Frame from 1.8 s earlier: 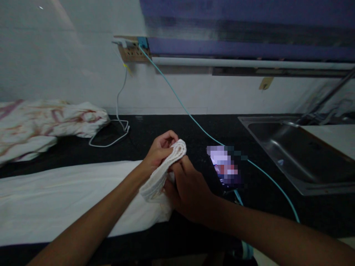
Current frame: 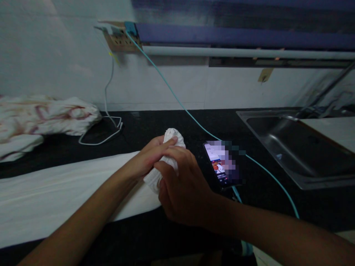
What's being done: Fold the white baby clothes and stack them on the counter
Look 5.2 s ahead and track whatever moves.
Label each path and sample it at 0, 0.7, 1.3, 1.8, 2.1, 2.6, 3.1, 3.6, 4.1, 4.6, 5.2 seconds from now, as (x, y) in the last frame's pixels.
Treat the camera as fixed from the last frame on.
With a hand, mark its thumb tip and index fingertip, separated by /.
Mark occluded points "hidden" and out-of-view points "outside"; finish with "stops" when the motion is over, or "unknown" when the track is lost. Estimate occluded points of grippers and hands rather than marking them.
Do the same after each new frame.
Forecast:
white baby pants with pink trim: (100, 191) (96, 191) (74, 196) (56, 201) (46, 205) (64, 196) (73, 197) (81, 192) (81, 195) (96, 188) (76, 192)
left hand: (181, 138)/(176, 149) (185, 143)/(197, 150) (164, 142)/(173, 142) (106, 170)/(109, 163) (94, 171)/(88, 155) (145, 181)/(144, 157) (156, 173)/(153, 150) (139, 171)/(133, 156) (187, 152)/(193, 153) (190, 176)/(190, 180) (184, 154)/(183, 159)
right hand: (163, 187)/(151, 168) (142, 226)/(146, 227) outside/(144, 261) (147, 229)/(153, 228) (146, 230)/(148, 224) (143, 225)/(142, 215) (160, 185)/(162, 177) (161, 195)/(161, 177) (149, 235)/(158, 229) (145, 236)/(158, 229) outside/(133, 258)

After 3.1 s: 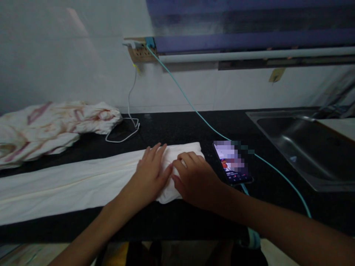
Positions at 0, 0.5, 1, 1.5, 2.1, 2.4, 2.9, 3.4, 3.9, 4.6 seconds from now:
white baby pants with pink trim: (108, 181) (112, 179) (115, 179) (125, 175) (115, 175) (121, 177) (111, 180) (110, 183) (106, 183) (122, 173)
left hand: (170, 167)/(167, 147) (156, 165)/(150, 152) (198, 149)/(204, 150) (201, 171)/(201, 175) (196, 150)/(195, 154) (184, 157)/(183, 160) (153, 163)/(165, 167) (107, 188)/(132, 179) (160, 177)/(160, 154) (160, 146)/(150, 150)
right hand: (175, 176)/(176, 170) (175, 186)/(175, 171) (167, 216)/(174, 213) (165, 216)/(174, 212) (159, 241)/(154, 233) (158, 242)/(149, 224) (155, 255)/(153, 241) (159, 237)/(162, 226) (160, 224)/(164, 214) (163, 208)/(166, 203)

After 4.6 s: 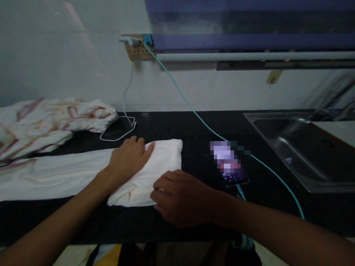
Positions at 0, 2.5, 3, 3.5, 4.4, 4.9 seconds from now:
white baby pants with pink trim: (114, 173) (148, 162) (156, 166) (155, 166) (151, 168) (154, 168)
right hand: (155, 210)/(159, 204) (157, 183)/(167, 146) (151, 195)/(166, 149) (155, 195)/(158, 170) (153, 211)/(156, 173) (163, 188)/(158, 174)

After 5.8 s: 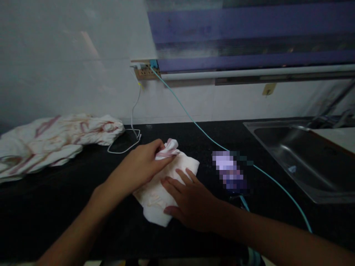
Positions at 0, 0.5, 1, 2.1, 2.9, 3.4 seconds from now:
white baby pants with pink trim: (164, 182) (165, 183) (165, 182) (162, 198) (167, 192) (161, 200)
left hand: (175, 154)/(166, 155) (184, 171)/(182, 169) (177, 190)/(176, 174) unknown
right hand: (164, 214)/(162, 183) (168, 195)/(171, 187) (190, 173)/(180, 167) (185, 178)/(182, 169) (176, 164)/(190, 145) (171, 179)/(179, 164)

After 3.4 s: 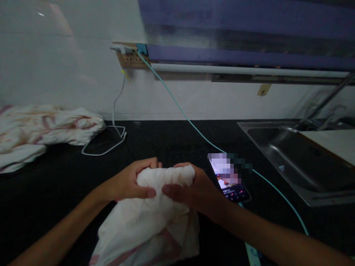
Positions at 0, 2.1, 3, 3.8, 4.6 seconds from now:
white baby pants with pink trim: (150, 218) (146, 213) (148, 213) (155, 188) (159, 180)
left hand: (158, 192)/(150, 178) (131, 185)/(149, 182) (156, 169)/(151, 175) (148, 162)/(147, 157) (156, 172)/(161, 149)
right hand: (163, 192)/(172, 170) (167, 178)/(172, 171) (176, 171)/(177, 170) (186, 160)/(185, 159) (154, 232)/(148, 218)

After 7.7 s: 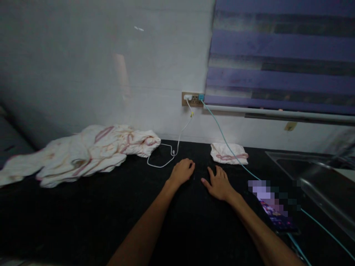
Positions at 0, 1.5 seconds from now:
crumpled white baby garment with pink pattern: (94, 150) (137, 139)
left hand: (194, 164)/(194, 167) (163, 111)/(158, 117)

